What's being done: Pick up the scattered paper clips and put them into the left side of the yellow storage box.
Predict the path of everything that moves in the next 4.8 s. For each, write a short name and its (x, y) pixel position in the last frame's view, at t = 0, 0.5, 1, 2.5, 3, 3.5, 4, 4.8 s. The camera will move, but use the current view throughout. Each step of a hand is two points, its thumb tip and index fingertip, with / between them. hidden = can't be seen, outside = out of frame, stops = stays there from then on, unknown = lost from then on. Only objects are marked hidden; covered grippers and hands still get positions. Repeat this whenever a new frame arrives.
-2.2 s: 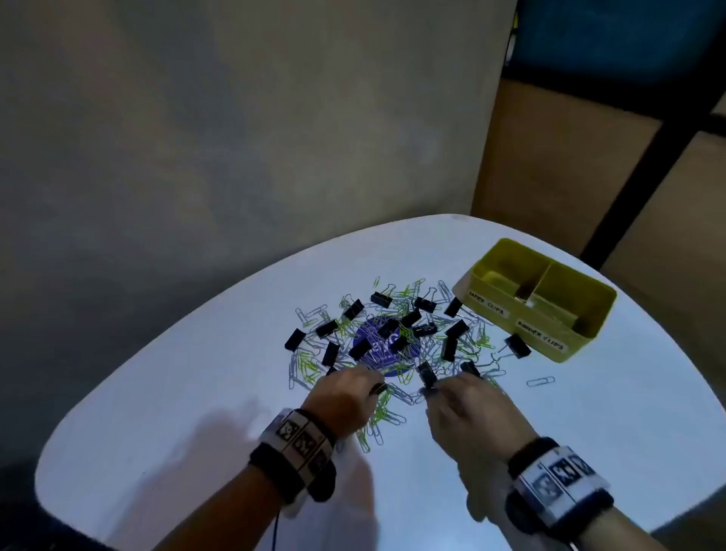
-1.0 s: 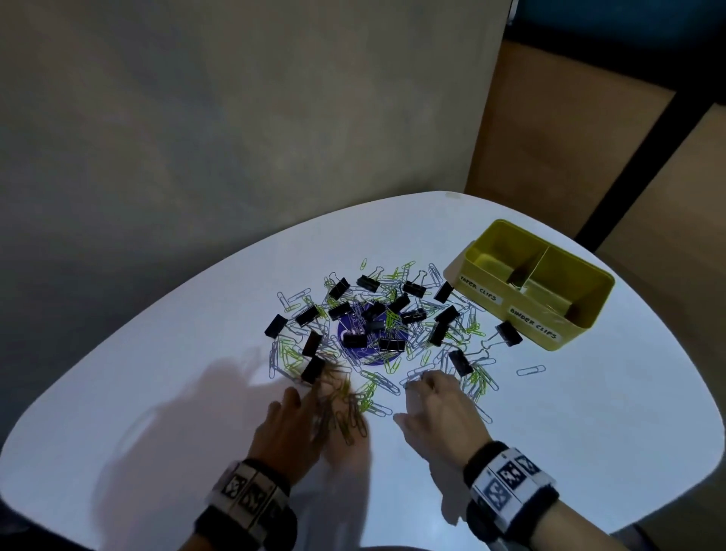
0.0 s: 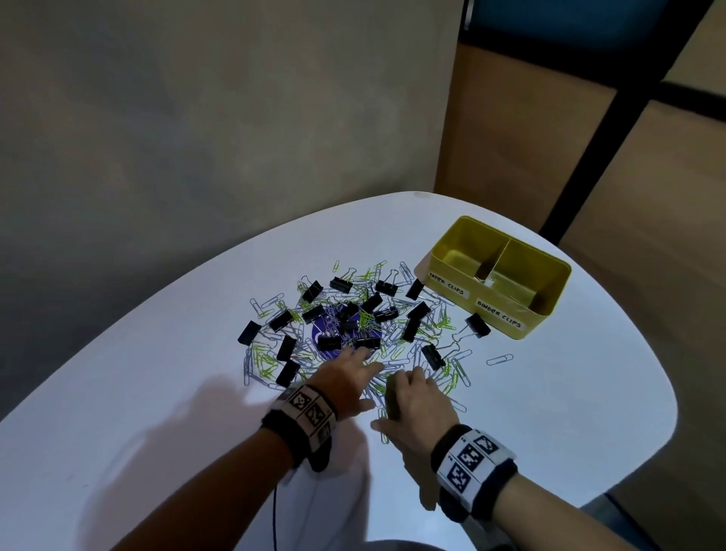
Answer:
bunch of paper clips: hidden (371, 372) (416, 246) (469, 268) (469, 268) (469, 268) (469, 268) hidden
bunch of paper clips: (386, 386) (397, 375) (462, 277) hidden hidden hidden hidden hidden
bunch of paper clips: hidden hidden hidden hidden hidden (389, 378) (375, 359) (475, 221)
bunch of paper clips: hidden hidden hidden hidden (417, 399) (397, 385) (406, 376) (479, 254)
left hand: (371, 402)/(378, 365) (361, 367)/(363, 376) (421, 262)/(420, 248) (393, 400)/(405, 398) (384, 404)/(391, 402) (362, 399)/(377, 389) (367, 365)/(374, 352) (472, 231)/(469, 219)
right hand: (373, 421)/(397, 385) (414, 375)/(403, 378) (465, 284)/(466, 272) (447, 404)/(447, 401) (424, 432)/(434, 413) (409, 393)/(407, 395) (426, 380)/(415, 375) (479, 242)/(485, 233)

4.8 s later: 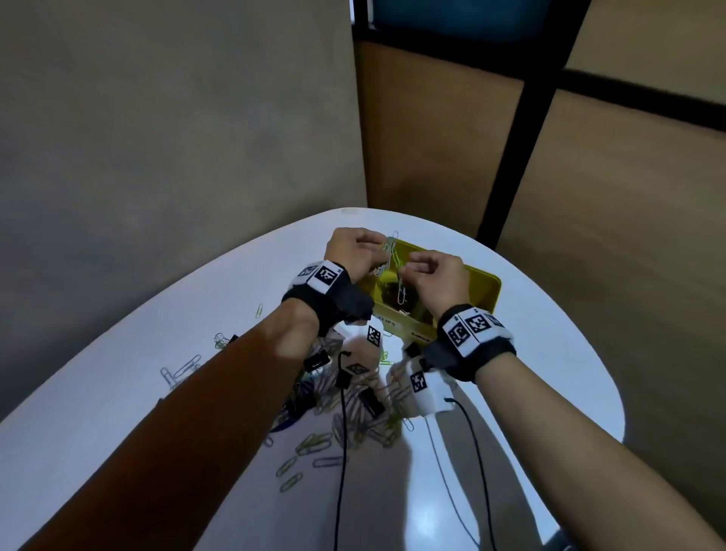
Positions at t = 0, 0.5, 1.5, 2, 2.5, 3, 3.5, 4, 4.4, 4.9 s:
black binder clip: (371, 402) (371, 402) (367, 396) (344, 371) stops
bunch of paper clips: (389, 250) (389, 293) hidden hidden hidden hidden hidden hidden hidden hidden
bunch of paper clips: hidden hidden hidden hidden hidden (327, 423) (301, 397) (363, 269) (384, 294) (384, 294)
bunch of paper clips: hidden hidden hidden (341, 449) (341, 449) (338, 441) (340, 408) (389, 265) (386, 294) (386, 294)
left hand: (390, 260)/(386, 246) (351, 332)/(364, 333) (372, 403)/(371, 381) (320, 383)/(335, 378) (334, 463)/(332, 429) (313, 448)/(321, 440) (287, 392)/(302, 389) (350, 268)/(360, 260) (358, 264)/(376, 263) (296, 426)/(306, 430)
right hand: (399, 270)/(404, 260) (382, 331)/(380, 321) (387, 433)/(399, 423) (362, 441)/(361, 421) (353, 475)/(369, 434) (365, 439)/(367, 445) (360, 411)/(357, 409) (395, 286)/(403, 273) (392, 290)/(389, 282) (378, 479)/(377, 459)

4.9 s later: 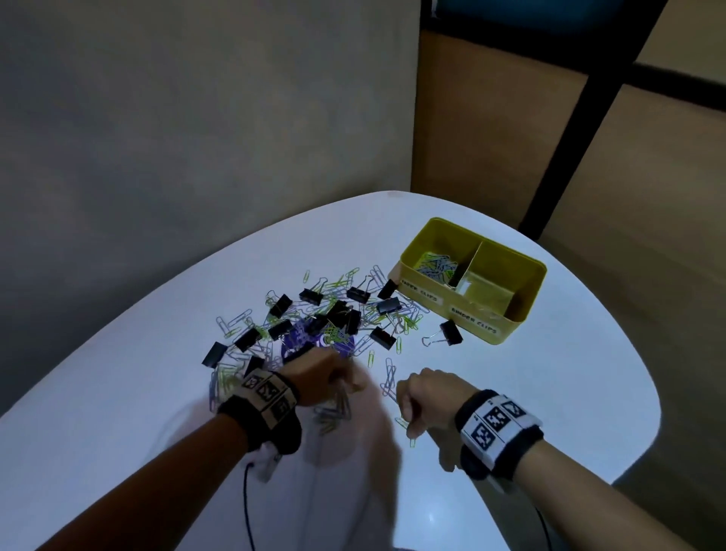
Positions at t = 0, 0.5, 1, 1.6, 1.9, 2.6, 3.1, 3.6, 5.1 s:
bunch of paper clips: hidden hidden (364, 384) (367, 381) (364, 380) (361, 285) (437, 248) (439, 267) hidden
bunch of paper clips: (390, 381) (390, 381) (390, 381) (375, 383) (379, 380) (414, 284) (444, 257) (439, 267) hidden
left hand: (338, 379)/(346, 384) (327, 425)/(336, 387) (339, 388)/(356, 357) (347, 412)/(349, 394) (331, 407)/(341, 397) (357, 293)/(355, 283) (438, 248)/(435, 241) (383, 339)/(390, 334) (345, 399)/(353, 389)
right hand: (411, 435)/(410, 419) (382, 422)/(399, 354) (366, 419)/(399, 372) (382, 395)/(385, 393) (396, 387)/(396, 397) (421, 301)/(421, 291) (441, 262)/(445, 248) (400, 359)/(391, 339) (390, 401)/(383, 405)

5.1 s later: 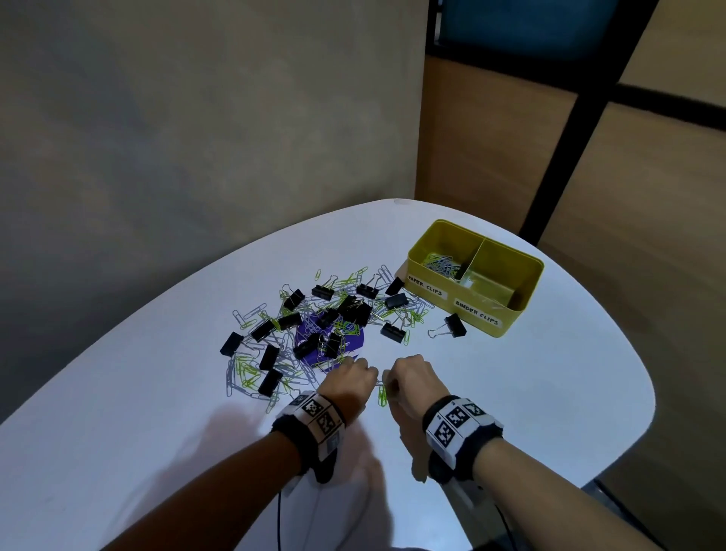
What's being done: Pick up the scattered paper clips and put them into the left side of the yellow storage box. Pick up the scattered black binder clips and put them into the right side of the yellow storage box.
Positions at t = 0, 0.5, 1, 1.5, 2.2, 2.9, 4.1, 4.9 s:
bunch of paper clips: (382, 389) (384, 390) (383, 385) (426, 291) hidden hidden hidden hidden
left hand: (356, 384)/(363, 377) (363, 379)/(368, 375) (361, 376)/(368, 380) (389, 307)/(390, 308) (398, 261)/(404, 265) (355, 330)/(357, 310) (372, 291)/(374, 289) (344, 341)/(337, 331)
right hand: (400, 387)/(392, 391) (396, 390)/(390, 383) (403, 389)/(403, 392) (434, 285)/(435, 278) (430, 264)/(420, 263) (395, 312)/(399, 291) (402, 299)/(389, 294) (414, 287)/(403, 277)

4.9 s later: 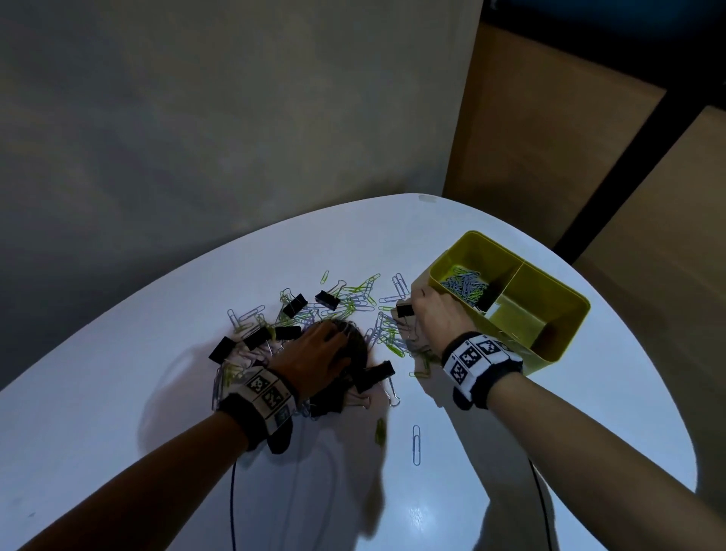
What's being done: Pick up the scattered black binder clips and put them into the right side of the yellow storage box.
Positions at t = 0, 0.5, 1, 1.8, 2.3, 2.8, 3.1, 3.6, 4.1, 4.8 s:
black binder clip: (405, 309) (369, 379) hidden hidden hidden hidden hidden hidden hidden hidden
bunch of paper clips: hidden hidden hidden hidden (394, 349) (397, 358) (385, 327) (417, 256) (466, 274) (472, 287)
bunch of paper clips: hidden hidden hidden hidden (410, 349) (409, 362) (410, 351) (447, 274) (470, 278) (472, 287)
left hand: (344, 363)/(338, 350) (327, 371)/(323, 354) (382, 292)/(392, 265) (422, 323)/(417, 292) (395, 374)/(397, 330) (377, 352)/(382, 353) (380, 325)/(387, 321) (411, 269)/(415, 255) (474, 259)/(473, 256) (389, 407)/(386, 400)
right hand: (429, 310)/(419, 296) (393, 378)/(387, 378) (394, 364)/(396, 360) (450, 371)/(448, 371) (422, 371)/(425, 333) (426, 369)/(419, 372) (433, 357)/(429, 365) (457, 288)/(463, 272) (481, 256)/(479, 251) (430, 389)/(433, 394)

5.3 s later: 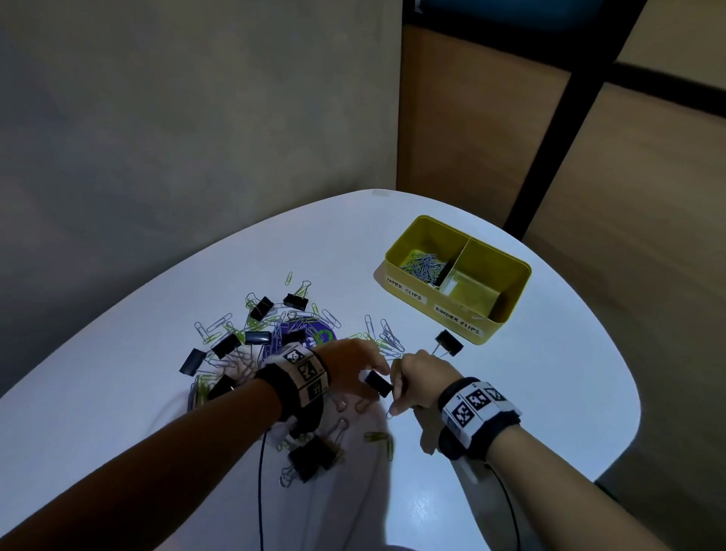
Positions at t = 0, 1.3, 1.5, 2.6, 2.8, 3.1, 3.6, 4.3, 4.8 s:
black binder clip: (378, 383) (347, 399) stops
black binder clip: hidden (317, 463) (318, 458) (303, 456) stops
bunch of paper clips: hidden (357, 344) (357, 344) (357, 344) (367, 347) (370, 342) (361, 330) (405, 213) (416, 254)
bunch of paper clips: (389, 337) (389, 337) (389, 337) (389, 337) (383, 342) (381, 344) (379, 334) (436, 222) (419, 254)
left hand: (371, 395)/(377, 378) (309, 485)/(338, 441) (312, 463)/(332, 448) (365, 394)/(371, 385) (359, 362)/(378, 326) (345, 346)/(358, 343) (349, 324)/(352, 332) (397, 227)/(396, 219) (394, 241)/(405, 237)
right hand: (391, 416)/(399, 403) (375, 431)/(376, 421) (349, 466)/(340, 453) (393, 368)/(394, 375) (376, 368)/(398, 336) (389, 356)/(393, 354) (397, 339)/(392, 345) (435, 231)/(440, 224) (428, 247)/(422, 232)

